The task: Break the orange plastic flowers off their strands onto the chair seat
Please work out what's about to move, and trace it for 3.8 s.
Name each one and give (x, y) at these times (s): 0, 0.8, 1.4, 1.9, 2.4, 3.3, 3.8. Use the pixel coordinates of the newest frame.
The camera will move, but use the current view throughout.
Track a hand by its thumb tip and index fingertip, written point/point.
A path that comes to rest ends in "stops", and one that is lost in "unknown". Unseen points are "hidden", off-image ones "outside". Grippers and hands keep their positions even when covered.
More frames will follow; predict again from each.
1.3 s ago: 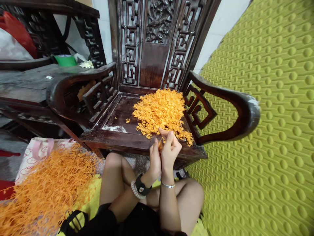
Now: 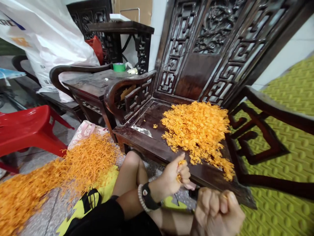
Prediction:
single orange plastic strand: (224, 196) (210, 203) (174, 194) (132, 172) hidden hidden hidden
left hand: (190, 154)/(179, 174) (216, 122)/(223, 114) (175, 197)/(183, 192) (135, 171)/(138, 169) (89, 154)/(87, 154) (90, 156)/(90, 155) (93, 156)/(91, 156)
right hand: (223, 186)/(215, 207) (212, 205)/(207, 201) (178, 194)/(172, 203) (152, 193)/(149, 207) (160, 198)/(158, 206) (144, 135)/(148, 127) (154, 133)/(160, 127)

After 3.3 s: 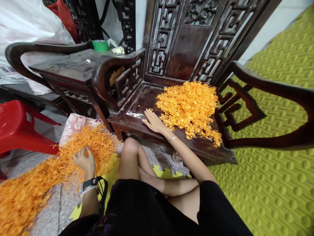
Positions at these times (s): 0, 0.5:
right hand: (142, 120)/(145, 111) (152, 116)/(156, 110)

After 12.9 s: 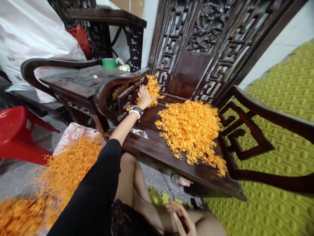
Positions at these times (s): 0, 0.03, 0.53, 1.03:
bunch of orange plastic flower strands: (150, 90) (150, 91) (146, 98) (146, 98)
left hand: (155, 98)/(146, 87) (154, 97)/(146, 87) (111, 154)/(114, 151) (103, 189)/(106, 184)

